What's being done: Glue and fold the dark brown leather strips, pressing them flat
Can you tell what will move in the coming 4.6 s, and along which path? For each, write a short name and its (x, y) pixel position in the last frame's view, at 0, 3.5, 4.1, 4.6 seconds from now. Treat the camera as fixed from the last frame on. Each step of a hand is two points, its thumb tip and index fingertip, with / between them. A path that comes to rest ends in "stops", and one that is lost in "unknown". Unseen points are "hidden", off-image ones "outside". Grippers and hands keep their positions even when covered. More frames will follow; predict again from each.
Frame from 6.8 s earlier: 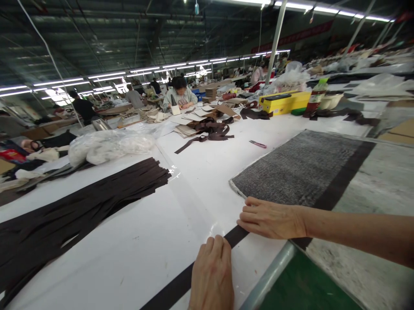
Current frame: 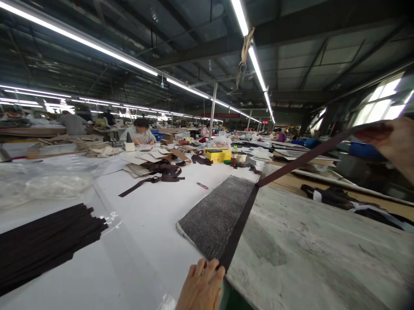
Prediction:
dark brown leather strip: (317, 152) outside hidden hidden
right hand: (383, 118)/(356, 124) outside unknown

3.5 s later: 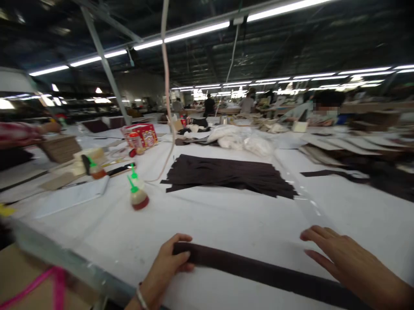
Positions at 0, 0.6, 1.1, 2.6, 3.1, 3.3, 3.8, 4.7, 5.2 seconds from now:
dark brown leather strip: (275, 276) (233, 263) (233, 261) (238, 259) (246, 263) (248, 263) (253, 265) (281, 275) (289, 281)
left hand: (190, 256)/(187, 244) (169, 257)/(179, 245) (169, 264)/(177, 249) (166, 263)/(179, 253) (171, 257)/(190, 242) (172, 258)/(193, 242) (172, 255)/(193, 246) (210, 256)/(226, 248) (228, 277)/(250, 262)
right hand: (304, 252)/(295, 245) (189, 248)/(182, 246) (191, 246)/(180, 246) (203, 249)/(191, 249) (207, 258)/(202, 260) (211, 257)/(204, 261) (222, 260)/(216, 266) (257, 270)/(248, 273) (282, 279)/(284, 287)

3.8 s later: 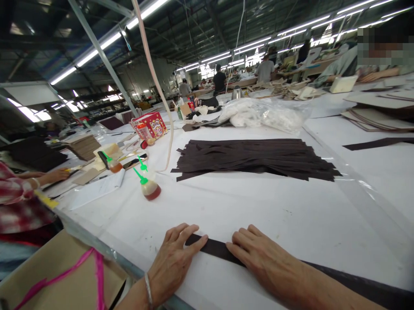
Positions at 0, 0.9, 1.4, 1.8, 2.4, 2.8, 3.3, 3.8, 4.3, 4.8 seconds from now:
dark brown leather strip: (283, 265) (326, 285) (339, 290) (335, 291) (330, 284) (320, 279) (320, 279) (317, 286) (318, 286) (322, 289)
left hand: (187, 246)/(208, 238) (227, 252)/(247, 243) (252, 274)/(279, 261) (252, 269)/(283, 263) (301, 293)/(331, 282) (293, 289)/(313, 271) (292, 287)/(315, 273) (270, 276)/(296, 270) (286, 277)/(313, 272) (295, 279)/(318, 275)
right hand: (243, 254)/(236, 260) (290, 271)/(277, 273) (328, 287)/(332, 296) (366, 299)/outside (330, 288)/(338, 302) (341, 286)/(344, 297) (376, 298)/outside (356, 301)/outside outside/(368, 307) outside

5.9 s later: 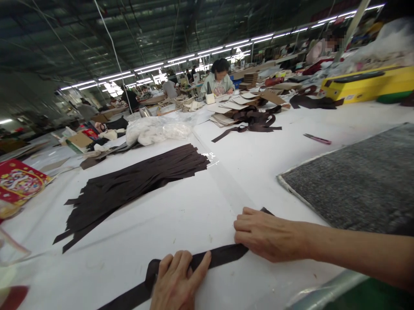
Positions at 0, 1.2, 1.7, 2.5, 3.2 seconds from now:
dark brown leather strip: (191, 263) (204, 258) (214, 256) (228, 252) (212, 258)
left hand: (187, 269)/(210, 253) (206, 261)/(225, 243) (227, 256)/(244, 238) (237, 250)/(256, 232) (258, 251)/(267, 228)
right hand: (246, 240)/(247, 248) (266, 238)/(254, 236) (271, 233)/(261, 233) (288, 232)/(279, 230) (297, 235)/(270, 225)

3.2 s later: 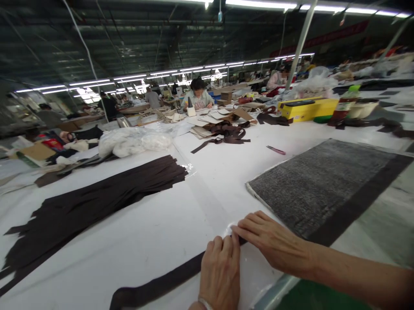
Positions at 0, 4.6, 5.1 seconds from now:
dark brown leather strip: (184, 272) (117, 206) (112, 203)
left hand: (228, 257)/(235, 233) (46, 229)/(47, 233) unknown
right hand: (258, 236)/(237, 229) (164, 185)/(163, 186) (170, 175)/(161, 171)

